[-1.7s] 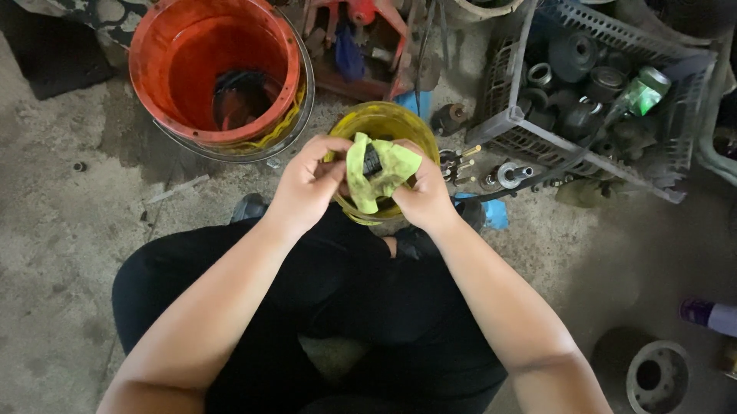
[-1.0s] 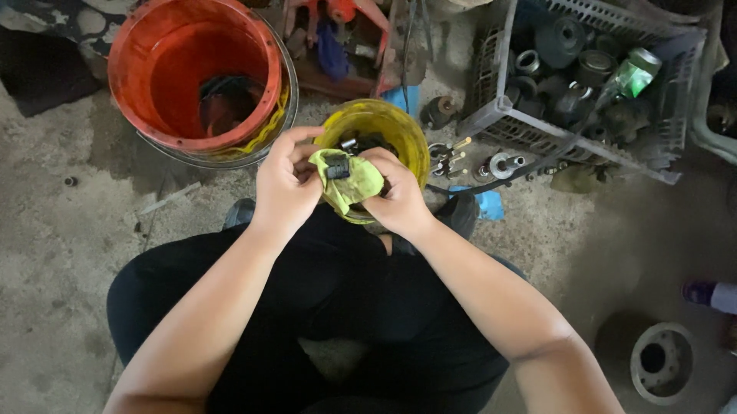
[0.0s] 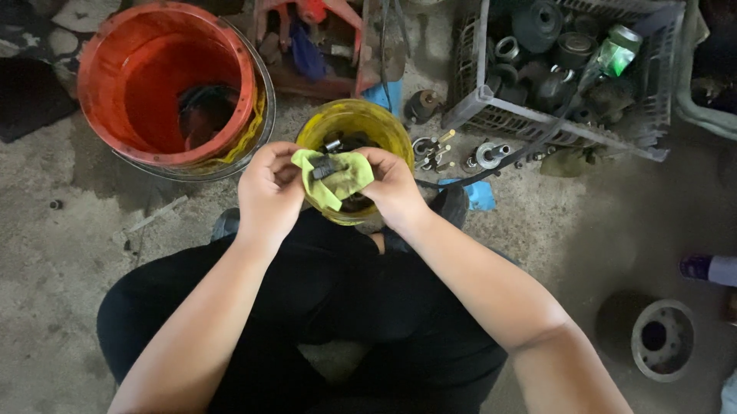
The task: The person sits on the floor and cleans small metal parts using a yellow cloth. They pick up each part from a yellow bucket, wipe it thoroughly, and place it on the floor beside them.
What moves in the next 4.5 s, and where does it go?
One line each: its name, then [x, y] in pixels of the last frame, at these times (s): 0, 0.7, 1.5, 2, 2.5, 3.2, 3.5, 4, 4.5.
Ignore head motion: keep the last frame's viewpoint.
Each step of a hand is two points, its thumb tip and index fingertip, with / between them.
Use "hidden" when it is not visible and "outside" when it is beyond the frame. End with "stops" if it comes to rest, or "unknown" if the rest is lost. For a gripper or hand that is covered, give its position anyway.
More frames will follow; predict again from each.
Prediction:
yellow cloth: [335, 178] [318, 187] [311, 174] [324, 171] [324, 175] stops
small dark cylindrical bearing: [324, 168] [328, 173] [340, 163] [381, 134] hidden hidden hidden hidden hidden
left hand: [311, 168]/[302, 149] [313, 172]/[302, 151] [298, 161]/[300, 153] [309, 163]/[324, 160] [315, 163]/[331, 159] [318, 169]/[332, 168] stops
right hand: [348, 182]/[344, 162] [347, 180]/[349, 169] [357, 173]/[359, 167] [392, 143]/[394, 136] [456, 107]/[457, 103] [451, 98]/[452, 94] [449, 99]/[449, 96] [450, 102]/[449, 95] [454, 100]/[455, 93]

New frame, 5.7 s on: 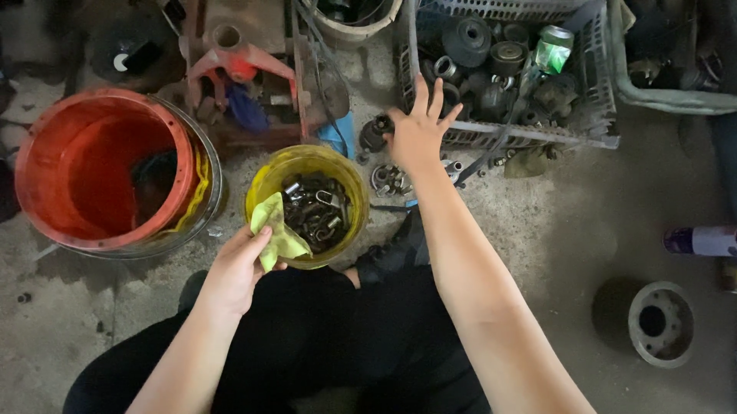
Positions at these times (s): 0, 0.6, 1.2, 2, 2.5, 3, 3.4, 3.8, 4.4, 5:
yellow cloth: [276, 232] [279, 233] [280, 233] [280, 233] [280, 233] [281, 234] [280, 234] [282, 230] [295, 248] [319, 176]
left hand: [266, 229]/[281, 224] [269, 231]/[283, 225] [270, 230]/[284, 225] [272, 230]/[285, 224] [271, 231]/[283, 223] [270, 231]/[282, 222] [271, 231]/[283, 223] [271, 229]/[285, 220] [289, 241]/[307, 239] [220, 213]/[235, 211]
right hand: [387, 140]/[390, 121] [389, 137]/[391, 122] [389, 138]/[391, 123] [394, 138]/[394, 123] [394, 138]/[394, 124] [393, 139]/[393, 122] [392, 138]/[393, 121] [393, 135]/[393, 116] [295, 219]/[271, 219] [318, 157]/[320, 153]

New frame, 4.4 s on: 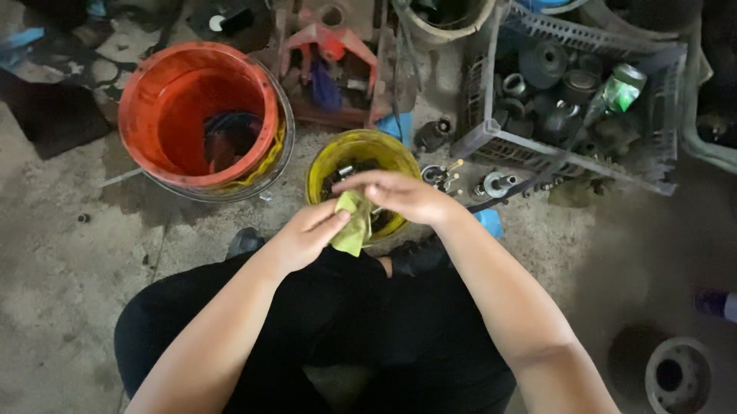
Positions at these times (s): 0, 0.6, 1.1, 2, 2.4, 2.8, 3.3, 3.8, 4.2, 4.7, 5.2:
yellow cloth: [351, 222] [387, 162] [352, 183] [351, 163] [359, 164] [350, 170] [343, 180] [353, 176] [323, 181] [339, 190] [342, 187]
small silver padlock: hidden hidden hidden [346, 187] [354, 182] [358, 178] [341, 184] [340, 180] [336, 179] stops
left hand: [348, 214]/[362, 217] [291, 174]/[303, 176] [288, 174]/[303, 181] [309, 185]/[325, 174] [320, 183]/[354, 184] [312, 181]/[320, 183] [330, 193]/[314, 172] [326, 193]/[331, 178] [316, 191]/[317, 177] [331, 200]/[319, 186] [331, 199]/[318, 186]
right hand: [365, 193]/[338, 190] [392, 144]/[393, 141] [370, 195]/[371, 196] [383, 170]/[369, 166] [395, 156]/[368, 150] [396, 162]/[376, 154] [373, 174]/[355, 169] [390, 156]/[373, 153] [327, 224]/[319, 211] [346, 197]/[347, 187] [353, 193]/[350, 188]

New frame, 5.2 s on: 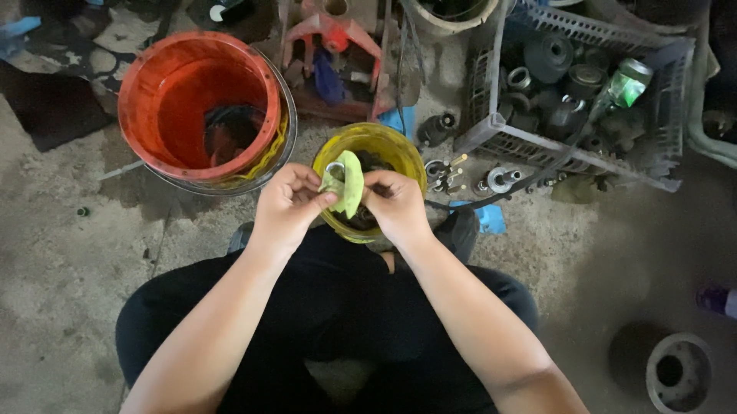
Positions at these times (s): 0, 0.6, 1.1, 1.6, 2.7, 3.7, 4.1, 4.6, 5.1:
yellow cloth: [346, 184] [347, 183] [344, 185] [345, 185] [340, 181] [346, 182] [339, 190] [331, 191] [333, 186]
small silver padlock: [335, 174] [339, 172] [333, 173] [337, 173] [330, 170] [331, 177] [341, 179] [338, 186] [336, 192]
left hand: [334, 196]/[321, 183] [337, 195]/[323, 181] [332, 191]/[319, 182] [336, 196]/[323, 180] [324, 187]/[313, 173] [317, 187]/[314, 174] [329, 196]/[319, 181] [318, 188]/[305, 169] [309, 179]/[304, 170]

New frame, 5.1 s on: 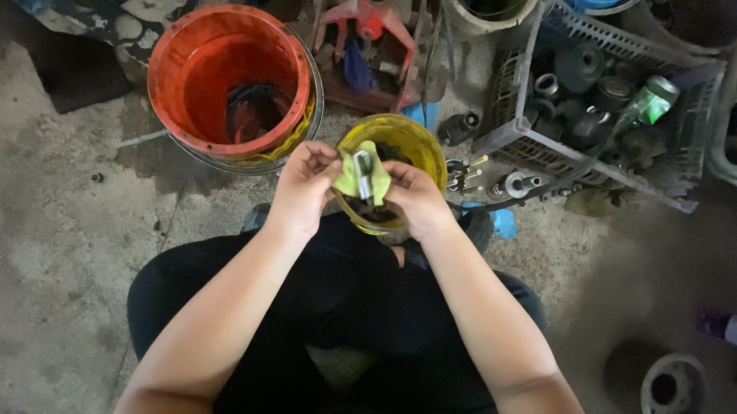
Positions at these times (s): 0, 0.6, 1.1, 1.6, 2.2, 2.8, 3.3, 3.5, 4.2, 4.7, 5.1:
yellow cloth: [362, 174] [381, 167] [431, 166] [401, 191] [393, 216] [394, 221] [394, 198] [396, 203] [386, 212] [395, 199] [396, 202]
left hand: [339, 163]/[334, 155] [360, 180]/[358, 169] [351, 171]/[352, 171] [348, 169]/[351, 163] [359, 181]/[357, 168] [360, 182]/[359, 170] [343, 164]/[349, 161] [345, 163]/[352, 161] [348, 171]/[357, 165] [353, 178]/[355, 171] [352, 179]/[357, 170]
right hand: [375, 186]/[372, 172] [384, 176]/[387, 167] [443, 146]/[445, 146] [373, 188]/[379, 178] [381, 185]/[381, 186] [383, 185]/[381, 189] [375, 184]/[384, 184] [380, 184]/[387, 186] [368, 196]/[366, 178] [366, 196]/[375, 179] [368, 199]/[378, 184]

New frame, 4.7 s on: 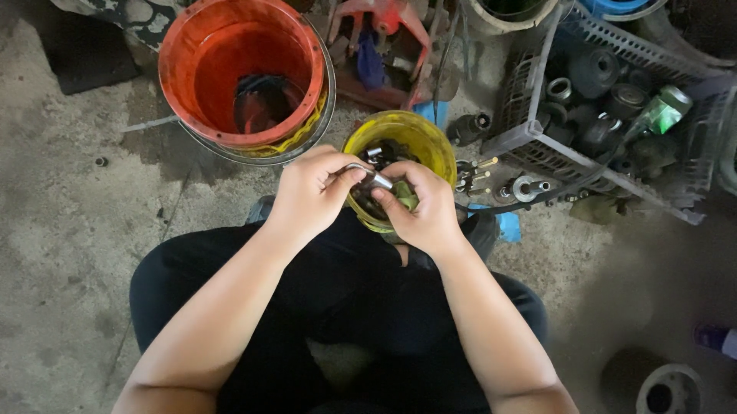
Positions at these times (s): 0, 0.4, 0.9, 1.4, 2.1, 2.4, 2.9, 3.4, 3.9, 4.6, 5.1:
yellow cloth: [404, 197] [405, 200] [406, 198] [384, 220] [402, 215] [398, 209] [397, 196] [400, 192] [452, 178] [427, 177] [408, 177]
small silver padlock: [374, 177] [375, 181] [380, 180] [378, 172] [377, 161] [364, 161] [359, 157] [365, 158] [442, 155] [408, 171] [380, 195]
left hand: [362, 174]/[365, 167] [362, 175]/[367, 166] [367, 178]/[377, 162] [360, 187]/[397, 147] [369, 170]/[371, 161] [358, 163]/[360, 156] [354, 158]/[355, 149] [355, 159]/[360, 162] [359, 167]/[369, 178] [356, 164]/[363, 172] [367, 172]/[372, 166]
right hand: [374, 193]/[385, 176] [377, 195]/[387, 181] [379, 196]/[384, 182] [360, 221]/[362, 202] [390, 174]/[380, 171] [374, 197]/[372, 161] [372, 195]/[375, 176] [371, 190]/[379, 182] [441, 159]/[443, 161] [406, 178]/[415, 172] [419, 170]/[410, 132]

